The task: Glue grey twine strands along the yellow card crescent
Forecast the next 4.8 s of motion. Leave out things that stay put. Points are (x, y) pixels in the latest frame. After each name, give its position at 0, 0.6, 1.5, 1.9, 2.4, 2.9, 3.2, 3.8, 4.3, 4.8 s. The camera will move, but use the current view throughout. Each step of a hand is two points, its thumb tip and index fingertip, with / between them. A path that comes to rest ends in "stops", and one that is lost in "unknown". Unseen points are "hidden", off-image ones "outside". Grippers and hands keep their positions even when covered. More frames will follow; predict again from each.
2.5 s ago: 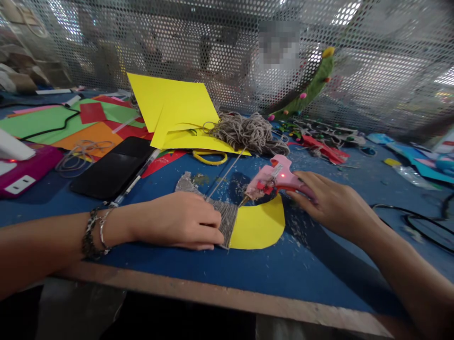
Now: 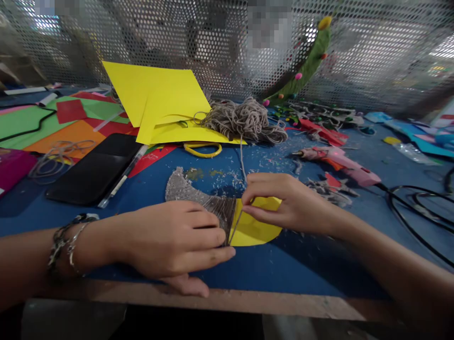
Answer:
left hand: (213, 294)/(229, 255) (219, 287)/(228, 251) (218, 283)/(229, 252) (220, 286)/(229, 243) (216, 286)/(236, 219) (214, 268)/(234, 225) (141, 182)/(149, 151) (86, 179)/(86, 140) (75, 164)/(79, 132) (177, 292)/(169, 277)
right hand: (243, 205)/(247, 212) (242, 190)/(246, 195) (240, 190)/(248, 194) (240, 189)/(249, 193) (241, 190)/(251, 194) (240, 188)/(250, 193) (241, 188)/(247, 193) (241, 186)/(249, 194) (242, 187)/(249, 194) (244, 190)/(249, 195)

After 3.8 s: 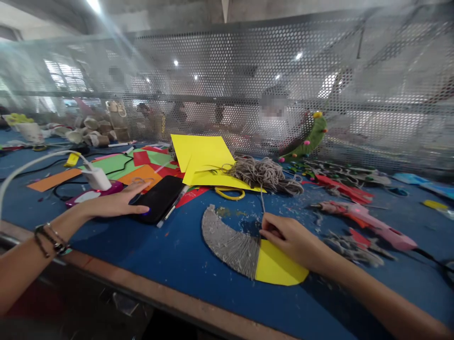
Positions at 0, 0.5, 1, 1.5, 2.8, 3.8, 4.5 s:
yellow card crescent partly covered in grey twine: (258, 259) (258, 259) (258, 259) (258, 259) (259, 259) (263, 250) (242, 265)
left hand: (151, 206)/(153, 180) (155, 195)/(157, 175) (227, 276)/(212, 283) (254, 246)/(237, 248) (254, 289)/(266, 233) (257, 233)/(271, 216) (236, 249)/(247, 242)
right hand: (262, 229)/(270, 237) (264, 230)/(270, 237) (265, 233)/(270, 238) (267, 232)/(270, 238) (265, 231)/(268, 236) (262, 217)/(269, 224) (257, 239)/(261, 245)

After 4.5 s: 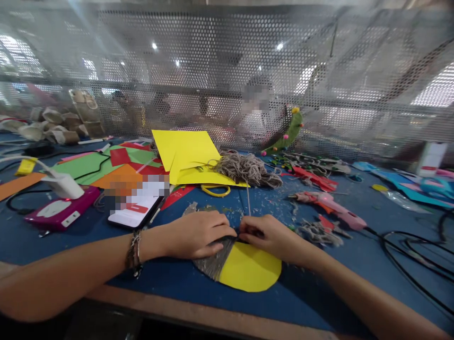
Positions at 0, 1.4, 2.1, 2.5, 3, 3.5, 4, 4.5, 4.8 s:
yellow card crescent partly covered in grey twine: (227, 261) (227, 261) (226, 260) (226, 260) (225, 262) (238, 243) (251, 227) (249, 230) (249, 233)
left hand: (222, 247)/(232, 238) (204, 282)/(218, 284) (201, 286)/(222, 287) (198, 284)/(214, 287) (217, 294)/(237, 241) (233, 240)/(233, 233) (266, 215)/(256, 209) (255, 212)/(244, 210) (256, 227)/(248, 213)
right hand: (241, 234)/(245, 239) (238, 231)/(245, 236) (237, 231)/(243, 234) (238, 231)/(244, 235) (242, 235)/(245, 236) (255, 251)/(255, 253) (268, 214)/(272, 229) (271, 215)/(276, 234) (270, 218)/(280, 238)

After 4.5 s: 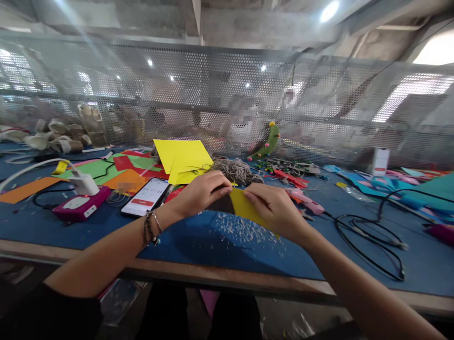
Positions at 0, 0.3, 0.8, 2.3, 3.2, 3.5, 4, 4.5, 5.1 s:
yellow card crescent partly covered in grey twine: (232, 202) (233, 204) (232, 206) (236, 256) (239, 221) (233, 219) (234, 227) stops
left hand: (235, 190)/(230, 192) (234, 195)/(232, 194) (228, 196)/(231, 198) (213, 270)/(218, 246) (217, 218)/(230, 205) (207, 219)/(212, 218) (221, 216)/(219, 214) (234, 197)/(229, 198) (229, 176)/(228, 175)
right hand: (246, 192)/(250, 206) (245, 195)/(253, 208) (246, 199)/(251, 212) (249, 236)/(238, 229) (258, 216)/(262, 220) (260, 229)/(256, 236) (267, 231)/(265, 241) (252, 179)/(250, 180) (224, 158)/(223, 153)

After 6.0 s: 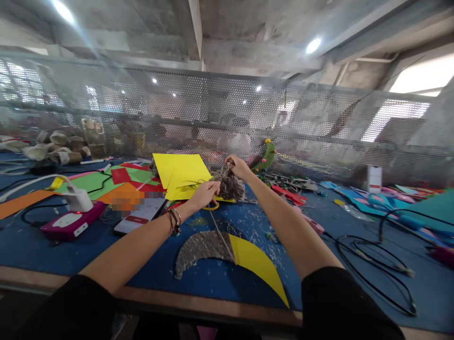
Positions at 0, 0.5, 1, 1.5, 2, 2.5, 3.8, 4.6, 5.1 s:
bundle of grey twine: (230, 184) (226, 189) (227, 185) (228, 187) (227, 196) stops
scissors with yellow and red handles: (210, 205) (210, 205) (210, 205) (210, 205) (211, 206) (213, 207) (240, 205) (250, 205) (235, 204)
left hand: (222, 186)/(222, 186) (218, 175)/(217, 175) unknown
right hand: (223, 164)/(223, 160) (219, 187)/(222, 185) (229, 175)/(228, 172) (229, 174)/(222, 165) (272, 182)/(272, 188) (204, 215)/(201, 208) (234, 210)/(250, 205) (238, 185)/(252, 213) (226, 185)/(237, 211)

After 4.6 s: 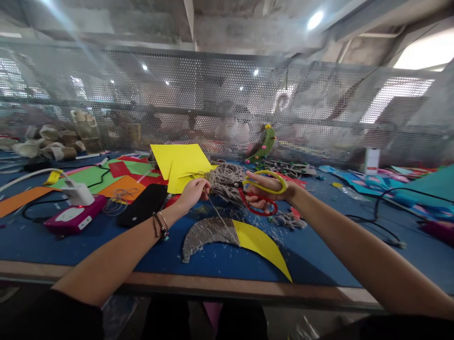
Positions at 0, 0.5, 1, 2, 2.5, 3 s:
scissors with yellow and red handles: (254, 190) (237, 190) (236, 191) (309, 231) (306, 245) (306, 245)
large yellow card sheet: (180, 162) (180, 162) (180, 162) (185, 163) (190, 165) (198, 134)
right hand: (241, 172)/(255, 198) (228, 173)/(240, 197) (226, 176)/(238, 194) (297, 228)/(303, 231) (302, 240)/(305, 242) (302, 241)/(302, 241)

